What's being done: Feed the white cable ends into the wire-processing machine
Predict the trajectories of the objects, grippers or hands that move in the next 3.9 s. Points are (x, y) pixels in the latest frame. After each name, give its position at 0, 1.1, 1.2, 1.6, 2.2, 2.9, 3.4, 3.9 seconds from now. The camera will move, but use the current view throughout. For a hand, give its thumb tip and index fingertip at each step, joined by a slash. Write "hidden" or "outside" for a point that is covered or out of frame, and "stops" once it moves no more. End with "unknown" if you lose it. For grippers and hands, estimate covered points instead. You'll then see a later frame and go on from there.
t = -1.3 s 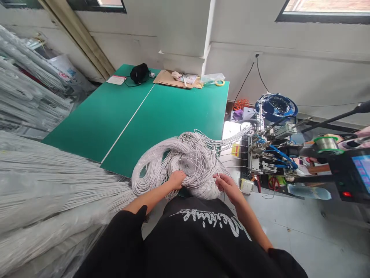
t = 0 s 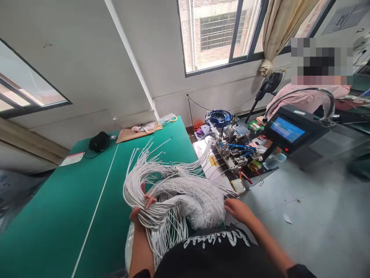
white cable bundle in plastic wrap: (176, 199) (168, 205) (165, 205) (163, 203) (165, 201) (160, 205) (129, 179) (148, 163)
left hand: (137, 209)/(140, 190) (127, 222)/(128, 211) (122, 223)/(126, 211) (124, 218)/(127, 210) (125, 218)/(128, 211) (103, 216)/(111, 207) outside (116, 177)/(112, 178)
right hand: (225, 205)/(224, 206) (208, 213)/(200, 207) (204, 210)/(197, 204) (183, 182)/(181, 180) (209, 205)/(197, 206) (205, 210)/(199, 210) (165, 143)/(165, 145) (166, 138)/(167, 138)

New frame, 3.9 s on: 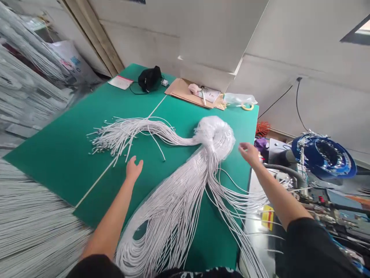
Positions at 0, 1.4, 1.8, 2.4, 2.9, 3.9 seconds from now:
white cable bundle in plastic wrap: (191, 166) (201, 162) (198, 156) (198, 154) (198, 157) (199, 154)
left hand: (146, 160)/(141, 157) (172, 157)/(163, 151) (183, 160)/(171, 156) (175, 163)/(170, 162) (187, 156)/(177, 150) (198, 161)/(194, 155)
right hand: (238, 148)/(238, 147) (240, 160)/(246, 163) unknown

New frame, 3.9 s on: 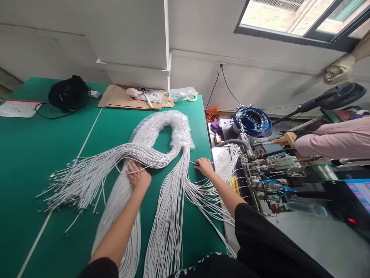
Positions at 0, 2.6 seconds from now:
white cable bundle in plastic wrap: (155, 164) (177, 156)
left hand: (155, 172)/(149, 168) (197, 149)/(189, 143)
right hand: (196, 167)/(197, 165) (245, 144)/(238, 146)

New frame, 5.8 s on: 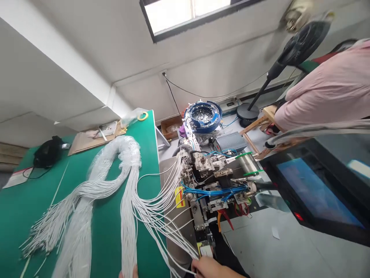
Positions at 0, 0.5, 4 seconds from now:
white cable bundle in plastic wrap: (112, 197) (89, 229) outside

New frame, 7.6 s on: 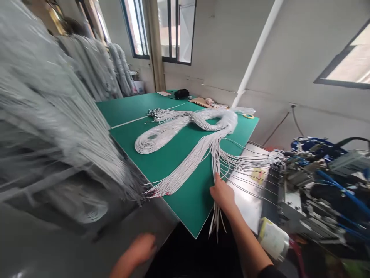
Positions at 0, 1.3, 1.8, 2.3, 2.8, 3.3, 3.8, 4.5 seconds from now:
white cable bundle in plastic wrap: (205, 133) (243, 138) (224, 141) (219, 137) (224, 136) (227, 140) (226, 141) (224, 142)
right hand: (216, 187)/(217, 174) (281, 224)/(270, 226) (286, 225)/(279, 224) (295, 219)/(291, 221) (301, 221)/(294, 223) (289, 219)/(289, 227) (287, 220)/(286, 228) (291, 235)/(288, 237)

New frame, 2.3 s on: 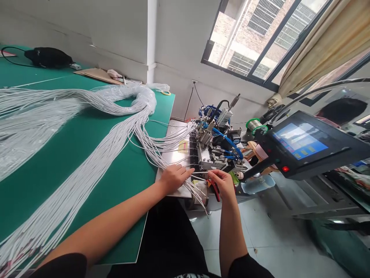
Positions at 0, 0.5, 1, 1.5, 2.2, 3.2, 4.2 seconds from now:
white cable bundle in plastic wrap: (124, 120) (130, 117) (140, 120) (141, 122) (134, 124) (139, 121) (146, 122)
left hand: (189, 175)/(193, 170) (192, 176)/(196, 175) (190, 174)/(197, 171) (189, 174)/(193, 170) (191, 174)/(195, 174) (191, 172)/(197, 172) (193, 177)/(206, 174)
right hand: (208, 172)/(207, 173) (211, 171)/(208, 173) (206, 171)/(207, 176) (205, 172)/(205, 177) (208, 184)/(207, 186) (205, 172)/(205, 175) (209, 173)/(209, 178)

